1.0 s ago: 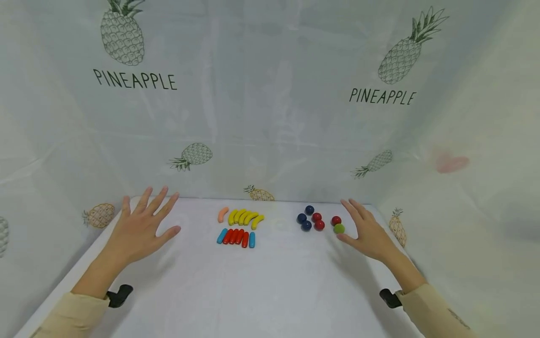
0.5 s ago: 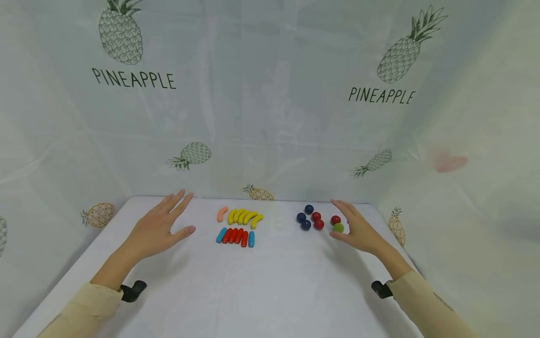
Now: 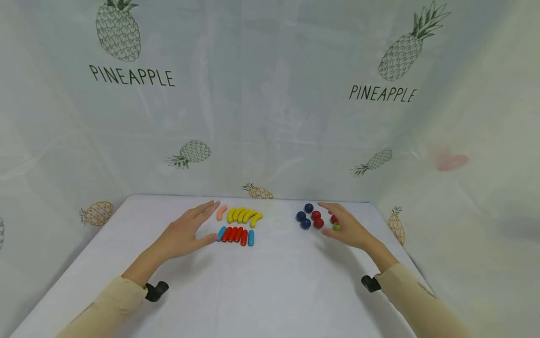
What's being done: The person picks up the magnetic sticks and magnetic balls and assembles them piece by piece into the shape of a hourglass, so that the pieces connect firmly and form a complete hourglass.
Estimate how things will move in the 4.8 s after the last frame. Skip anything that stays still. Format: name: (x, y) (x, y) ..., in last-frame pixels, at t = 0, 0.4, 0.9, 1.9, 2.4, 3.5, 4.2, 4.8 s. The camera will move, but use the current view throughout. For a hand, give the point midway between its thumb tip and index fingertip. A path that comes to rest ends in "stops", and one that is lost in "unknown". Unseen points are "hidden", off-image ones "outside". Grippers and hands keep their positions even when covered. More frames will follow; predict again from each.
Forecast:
yellow curved magnetic stick: (256, 219) (256, 219) (256, 219) (256, 219) (256, 217) (261, 222) (265, 226) (264, 227)
light blue straight magnetic stick: (251, 238) (251, 238) (251, 238) (251, 238) (251, 238) (251, 238) (250, 239) (269, 264)
left hand: (216, 223) (228, 226) (238, 230) (254, 220) (258, 220) (261, 225) (264, 229) (263, 230)
right hand: (322, 219) (317, 219) (312, 220) (306, 228) (303, 231) stops

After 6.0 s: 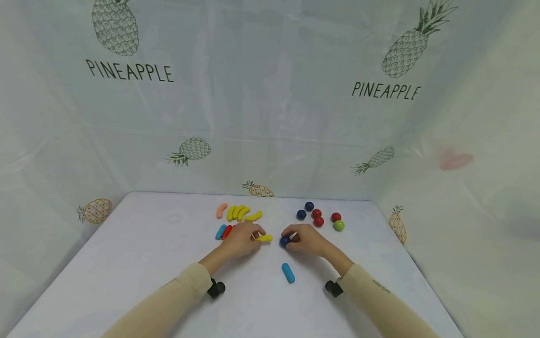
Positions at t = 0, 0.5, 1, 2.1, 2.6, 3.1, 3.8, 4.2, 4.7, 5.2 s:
yellow curved magnetic stick: (263, 238) (263, 245) (261, 251) (254, 255) (252, 256) (245, 257) stops
yellow curved magnetic stick: (255, 217) (255, 217) (255, 217) (255, 217) (255, 217) (254, 217) (263, 225) (264, 227) (270, 233) (269, 240)
dark blue magnetic ball: (285, 241) (276, 247) (273, 247) (266, 246) (264, 247) (257, 247) stops
left hand: (263, 243) (263, 250) (265, 253) (261, 252) (260, 253) (253, 253) stops
right hand: (285, 244) (277, 250) (275, 250) (298, 226) (282, 223) (260, 221) (265, 228) (266, 228) (271, 236) (271, 244)

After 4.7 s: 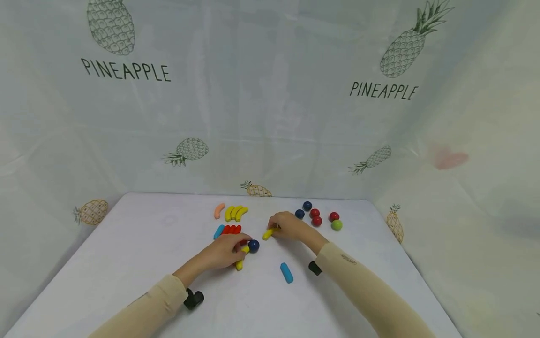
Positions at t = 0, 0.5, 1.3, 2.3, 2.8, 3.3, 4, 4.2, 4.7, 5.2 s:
yellow curved magnetic stick: (241, 256) (243, 257) (241, 274) (242, 282) stops
yellow curved magnetic stick: (268, 233) (267, 240) (263, 245) (251, 247) stops
dark blue magnetic ball: (253, 246) (254, 246) (249, 253) (242, 263) stops
dark blue magnetic ball: (300, 214) (300, 214) (300, 214) (300, 214) (299, 214) (297, 218) (282, 232) (276, 238) (266, 242) (264, 243)
right hand: (270, 236) (269, 244) (265, 248) (272, 236) (299, 219) (298, 222) (283, 236) (276, 242) (265, 246) (263, 245)

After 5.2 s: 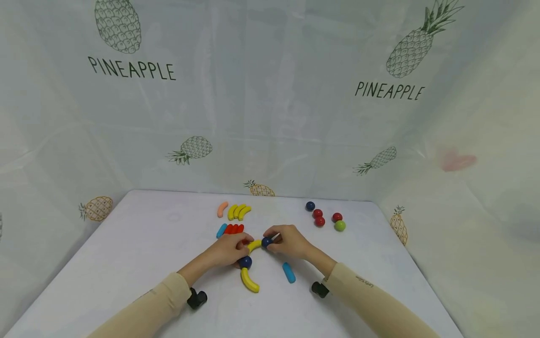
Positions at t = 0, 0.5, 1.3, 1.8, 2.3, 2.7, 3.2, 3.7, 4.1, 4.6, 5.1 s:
yellow curved magnetic stick: (244, 211) (244, 211) (244, 211) (244, 211) (244, 211) (244, 211) (243, 213) (251, 217) (262, 221) (268, 230) (273, 236)
dark blue magnetic ball: (267, 242) (264, 242) (263, 242) (263, 242) (260, 243) (257, 242) stops
red straight magnetic stick: (240, 228) (240, 228) (240, 228) (240, 228) (240, 228) (240, 228) (242, 226) (244, 226) (249, 227) (254, 231) (254, 232)
right hand: (266, 245) (265, 246) (264, 245) (264, 246) (262, 244) (261, 225) (250, 217) (252, 220) (261, 224) (264, 235) (271, 241)

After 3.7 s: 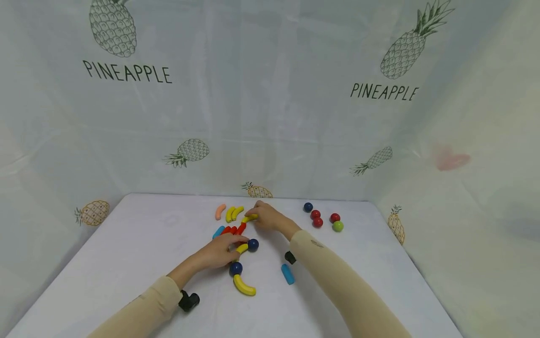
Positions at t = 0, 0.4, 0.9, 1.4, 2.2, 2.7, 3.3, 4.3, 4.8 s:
yellow curved magnetic stick: (243, 287) (243, 288) (243, 288) (245, 288) (248, 294) (248, 299) (256, 300) stops
yellow curved magnetic stick: (241, 249) (242, 249) (242, 249) (242, 249) (238, 258) (233, 266) (233, 273) (230, 277) (230, 279)
yellow curved magnetic stick: (249, 219) (260, 222) (265, 231) (271, 237) (265, 245) (261, 248) (257, 249) (251, 249) (251, 249)
dark blue magnetic ball: (235, 269) (235, 269) (236, 269) (236, 269) (238, 276) (235, 282) (240, 288) (240, 293) (240, 295)
dark blue magnetic ball: (252, 245) (253, 245) (253, 246) (253, 245) (251, 249) (246, 252) (242, 255) (238, 260) (238, 263)
red straight magnetic stick: (241, 228) (247, 229) (252, 232) stops
right hand: (249, 222) (259, 226) (262, 237) (269, 242) (265, 249) (262, 252) (259, 252) stops

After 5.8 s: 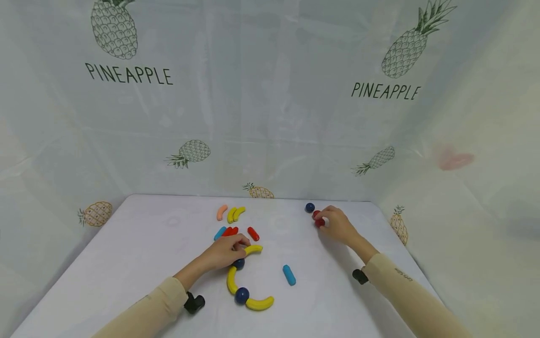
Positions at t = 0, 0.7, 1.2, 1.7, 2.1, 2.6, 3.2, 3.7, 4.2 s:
yellow curved magnetic stick: (260, 304) (260, 304) (260, 303) (261, 303) (259, 302) (251, 300) (252, 300) (253, 299) (252, 290)
yellow curved magnetic stick: (231, 279) (231, 279) (231, 279) (231, 279) (231, 277) (227, 273) hidden hidden (236, 253)
dark blue magnetic ball: (241, 295) (241, 295) (242, 295) (242, 295) (241, 293) (236, 289) (235, 291) (236, 285) (236, 278)
dark blue magnetic ball: (238, 263) (238, 263) (238, 263) (238, 263) (238, 261) (237, 258) (239, 256) (240, 254) (242, 249)
red magnetic ball: (319, 223) (306, 231) (273, 250) (266, 250) (265, 251) (266, 251) (266, 251) stops
left hand: (247, 255) (247, 255) (247, 255) (247, 254) (247, 253) (247, 250) (252, 280) (248, 299) (249, 292)
right hand: (321, 226) (306, 234) (272, 253) (265, 254) (265, 254) (265, 254) (265, 255) stops

